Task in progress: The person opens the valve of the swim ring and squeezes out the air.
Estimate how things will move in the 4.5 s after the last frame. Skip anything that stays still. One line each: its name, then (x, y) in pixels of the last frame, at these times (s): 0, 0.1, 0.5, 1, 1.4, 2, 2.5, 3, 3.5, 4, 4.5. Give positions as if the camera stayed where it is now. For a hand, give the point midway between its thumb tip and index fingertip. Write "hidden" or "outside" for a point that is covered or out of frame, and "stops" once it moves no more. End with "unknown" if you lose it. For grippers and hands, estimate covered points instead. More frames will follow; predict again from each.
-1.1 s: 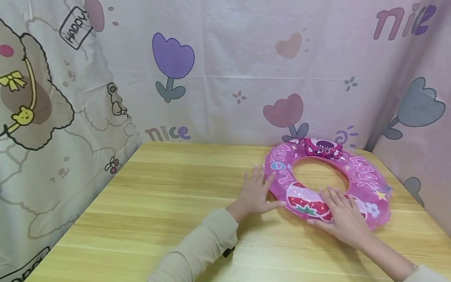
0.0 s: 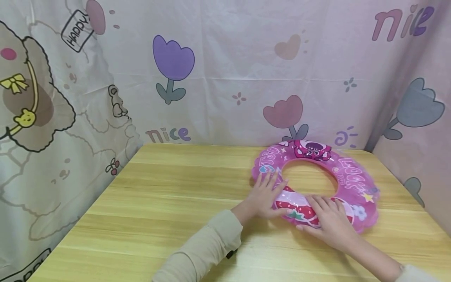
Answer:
pink inflatable swim ring: (314, 184) (313, 184) (306, 184) (301, 184) (295, 186) (288, 188) (280, 189) (273, 190) (267, 187) (262, 185) (261, 184)
right hand: (299, 213) (298, 213) (293, 213) (291, 212) (292, 211) (293, 213) (289, 218) (282, 220) (272, 216) (263, 213) (265, 204)

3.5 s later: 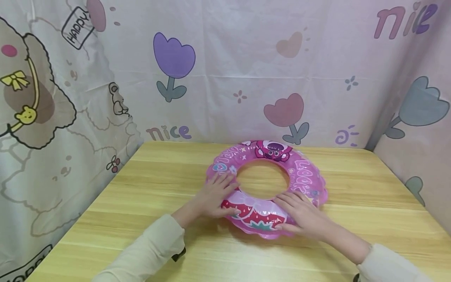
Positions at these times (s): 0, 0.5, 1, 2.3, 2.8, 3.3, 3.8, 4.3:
left hand: (236, 198) (243, 206) (247, 208) unknown
right hand: (271, 215) (262, 212) (264, 202) (298, 193) (301, 194) stops

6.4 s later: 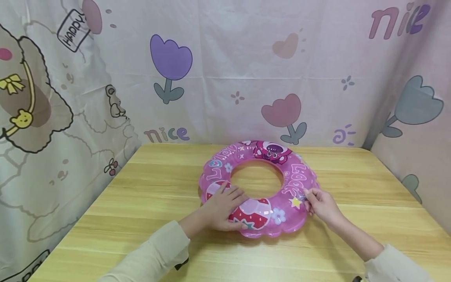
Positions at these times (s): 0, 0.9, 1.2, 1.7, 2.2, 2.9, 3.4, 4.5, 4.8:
left hand: (244, 214) (264, 217) (264, 216) (261, 217) (256, 216) (243, 215) (234, 209) (217, 193) (223, 195)
right hand: (302, 198) (299, 199) (301, 198) (304, 200) (303, 201) (286, 184) (282, 191) (278, 207) (272, 200)

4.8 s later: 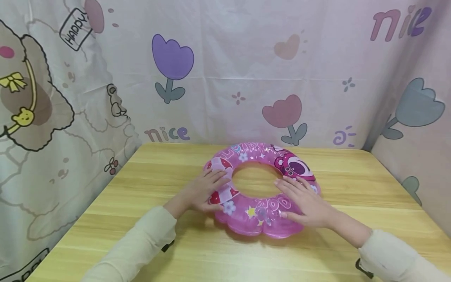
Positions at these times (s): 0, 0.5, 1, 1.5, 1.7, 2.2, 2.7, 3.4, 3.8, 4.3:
left hand: (224, 195) (236, 203) (236, 208) (237, 209) unknown

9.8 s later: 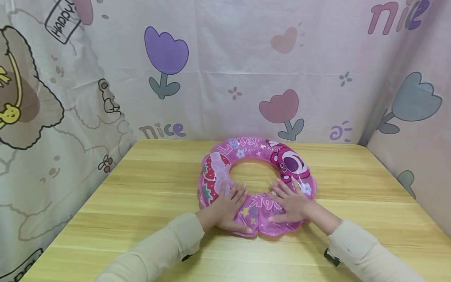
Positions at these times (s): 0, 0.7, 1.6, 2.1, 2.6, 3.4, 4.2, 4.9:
right hand: (264, 208) (263, 208) (267, 204) (266, 197) (258, 198) (255, 203) (254, 206) (254, 207)

